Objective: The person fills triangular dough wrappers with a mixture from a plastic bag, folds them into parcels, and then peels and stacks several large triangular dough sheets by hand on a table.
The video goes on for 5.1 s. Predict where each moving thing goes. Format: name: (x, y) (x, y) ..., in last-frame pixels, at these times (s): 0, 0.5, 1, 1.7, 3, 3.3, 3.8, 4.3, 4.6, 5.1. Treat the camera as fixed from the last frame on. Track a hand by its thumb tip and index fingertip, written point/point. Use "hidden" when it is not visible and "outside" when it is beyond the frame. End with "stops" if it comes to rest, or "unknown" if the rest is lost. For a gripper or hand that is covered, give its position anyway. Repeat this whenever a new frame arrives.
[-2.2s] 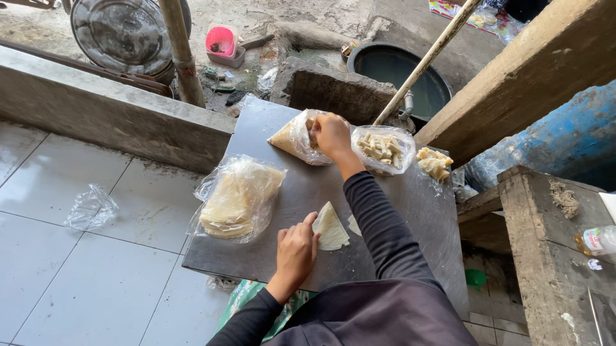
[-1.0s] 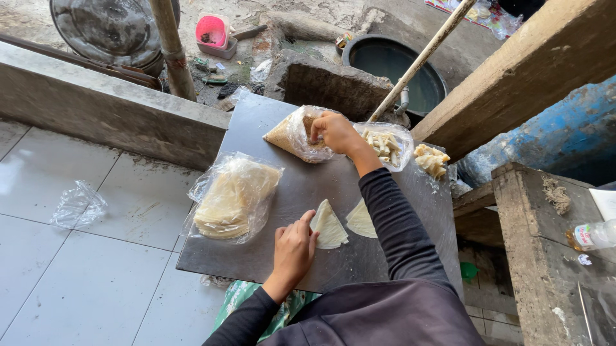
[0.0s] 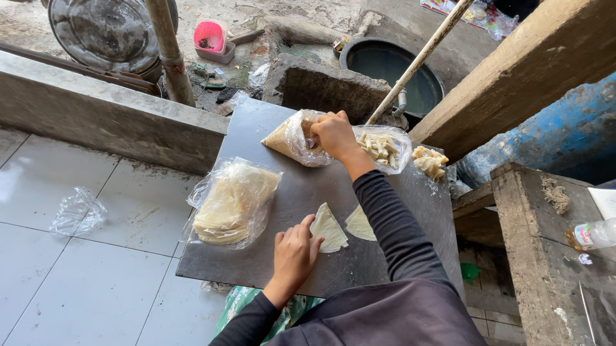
small plastic spoon: (310, 142) (311, 144) (323, 135) (329, 233) (311, 137) stops
left hand: (320, 239)/(311, 216) (316, 238)/(311, 215) (317, 242)/(310, 215) (313, 241)/(306, 215) (321, 238)/(316, 214) (326, 239)/(322, 213) (323, 238)/(323, 212) (314, 250)/(331, 227) (320, 241)/(328, 225) (324, 230)/(324, 213)
right hand: (317, 133)/(315, 138) (314, 138)/(310, 139) (328, 139)/(329, 135) (336, 231)/(333, 232) (334, 180)/(338, 172) (346, 246)/(354, 242) (331, 242)/(335, 236) (333, 244)/(328, 239) (328, 257)/(327, 240) (325, 232)/(329, 227)

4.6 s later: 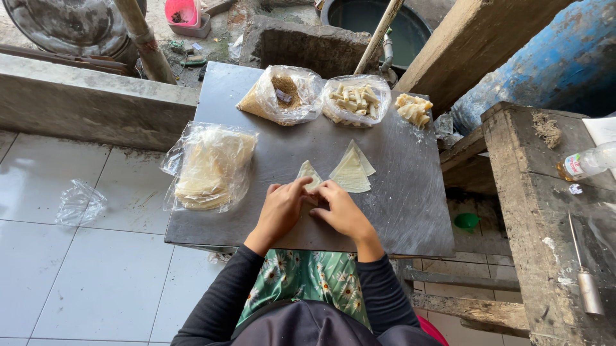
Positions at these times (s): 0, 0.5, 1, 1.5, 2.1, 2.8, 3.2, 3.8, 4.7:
small plastic spoon: (283, 97) (283, 97) (283, 97) (283, 97) (283, 97) (283, 97) (283, 97) (283, 97) (280, 79)
triangular dough wrapper: (309, 179) (308, 176) (310, 177) (311, 177) (311, 178) (306, 173) (304, 157) (315, 134) hidden
left hand: (303, 196)/(309, 180) (307, 187)/(305, 170) (305, 189)/(309, 175) (305, 190)/(307, 171) (303, 187)/(305, 171) (301, 178)/(292, 157) (306, 188)/(279, 151) (299, 196)/(279, 166) (294, 196)/(289, 174)
right hand: (313, 211)/(309, 195) (309, 189)/(313, 185) (314, 193)/(316, 188) (316, 191)/(316, 186) (314, 190)/(315, 185) (310, 179)/(312, 175) (304, 135)/(316, 131) (322, 135)/(321, 132) (290, 85)/(291, 84)

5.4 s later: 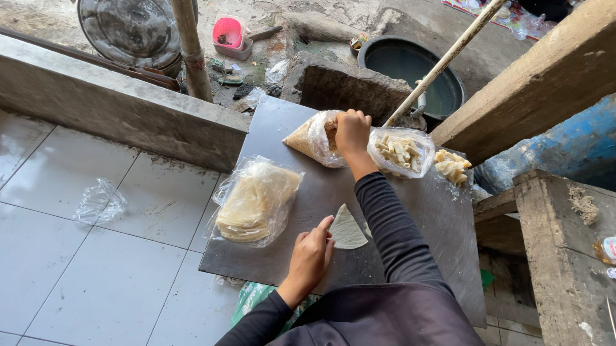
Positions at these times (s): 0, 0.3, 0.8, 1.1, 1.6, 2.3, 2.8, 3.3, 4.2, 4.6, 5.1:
small plastic spoon: (333, 124) (333, 126) (361, 157) (365, 218) (350, 243) (357, 213) (348, 181) (339, 149) hidden hidden hidden
left hand: (333, 241)/(331, 218) (334, 243)/(329, 218) (331, 243)/(329, 217) (332, 243)/(329, 218) (332, 245)/(331, 219) (335, 245)/(334, 221) (334, 244)/(339, 220) (349, 243)/(348, 216) (336, 249)/(352, 226) (344, 241)/(350, 221) (343, 239)/(344, 220)
right hand: (340, 121)/(339, 123) (339, 127)/(339, 127) (363, 158)/(365, 155) (369, 216)/(369, 212) (358, 239)/(358, 240) (366, 209)/(366, 209) (363, 173)/(366, 162) (364, 245)/(371, 243) (350, 240)/(350, 237) (349, 253)/(349, 241) (350, 240)/(351, 237)

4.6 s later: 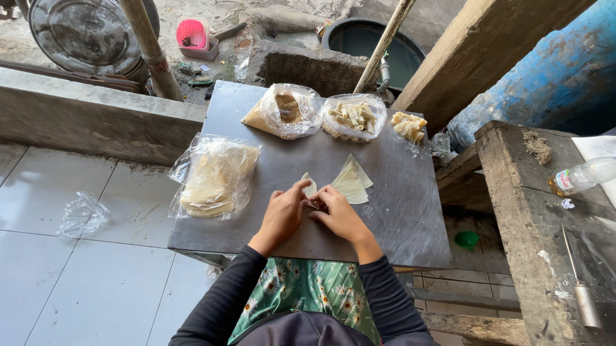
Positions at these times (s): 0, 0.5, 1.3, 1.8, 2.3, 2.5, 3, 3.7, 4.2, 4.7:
triangular dough wrapper: (309, 188) (310, 191) (310, 191) (310, 197) (313, 197) (314, 206) (313, 198) (320, 191) (339, 162) hidden
left hand: (305, 201)/(308, 182) (306, 201)/(304, 183) (310, 199)/(297, 177) (307, 205)/(301, 188) (307, 201)/(307, 185) (312, 211)/(303, 194) (301, 172)/(292, 143) (317, 194)/(312, 172) (327, 183)/(311, 162) (334, 189)/(324, 164)
right hand: (312, 213)/(312, 202) (312, 201)/(314, 199) (312, 202)/(317, 196) (315, 205)/(318, 201) (316, 205)/(319, 201) (316, 213)/(322, 209) (316, 175)/(323, 171) (325, 194)/(325, 190) (348, 167)/(344, 160) (359, 168)/(364, 164)

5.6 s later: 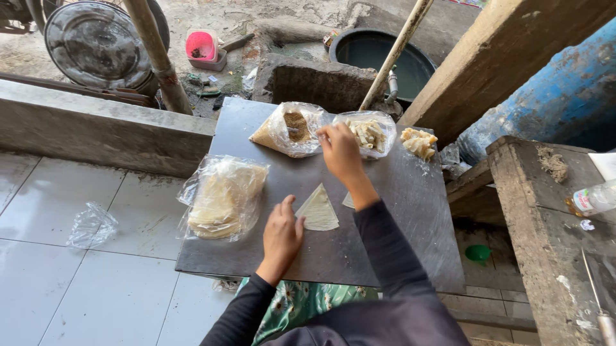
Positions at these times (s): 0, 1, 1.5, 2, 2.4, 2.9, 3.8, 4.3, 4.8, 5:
small plastic spoon: hidden (297, 118) (297, 121) (297, 124) (296, 126) (311, 136) (316, 225) (328, 157) (294, 123) (294, 123)
left hand: (300, 217)/(291, 198) (305, 222)/(301, 205) (305, 226)/(302, 204) (304, 225)/(299, 203) (304, 227)/(300, 206) (305, 228)/(297, 203) (301, 227)/(297, 204) (303, 231)/(295, 209) (313, 227)/(309, 207) (315, 222)/(314, 206)
right hand: (321, 138)/(321, 135) (300, 123)/(301, 117) (308, 117)/(307, 119) (307, 121)/(305, 125) (298, 130)/(299, 127) (317, 140)/(320, 134) (327, 222)/(329, 224) (335, 158)/(336, 157) (335, 186)/(335, 187) (333, 224)/(340, 220)

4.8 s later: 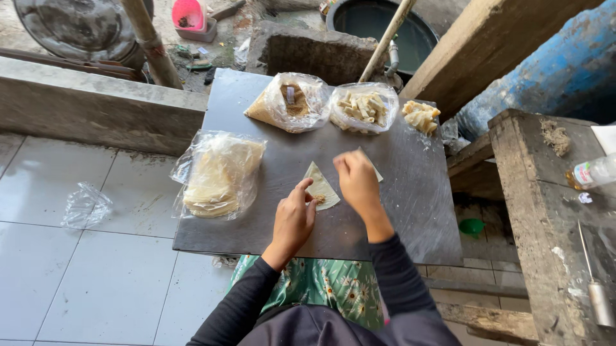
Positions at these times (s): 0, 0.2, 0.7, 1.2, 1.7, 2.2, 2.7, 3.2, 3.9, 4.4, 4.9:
triangular dough wrapper: (319, 189) (319, 187) (320, 180) (320, 180) (319, 178) (317, 176) (314, 179) (314, 176) (315, 181) (311, 157) (314, 167)
left hand: (314, 201)/(310, 181) (316, 196)/(315, 180) (320, 199)/(320, 180) (318, 209)/(319, 178) (318, 198)/(320, 178) (314, 188)/(319, 168) (317, 189)/(304, 167) (314, 185)/(305, 166) (310, 184)/(310, 170) (309, 155)/(289, 130) (316, 183)/(296, 152)
right hand: (336, 160)/(337, 161) (334, 199)/(341, 195) (327, 201)/(327, 195) (328, 202)/(324, 195) (325, 200)/(323, 194) (322, 191)/(326, 185) (321, 192)/(325, 188) (320, 188)/(324, 183) (320, 187)/(322, 184) (312, 154)/(321, 148) (319, 168)/(315, 158)

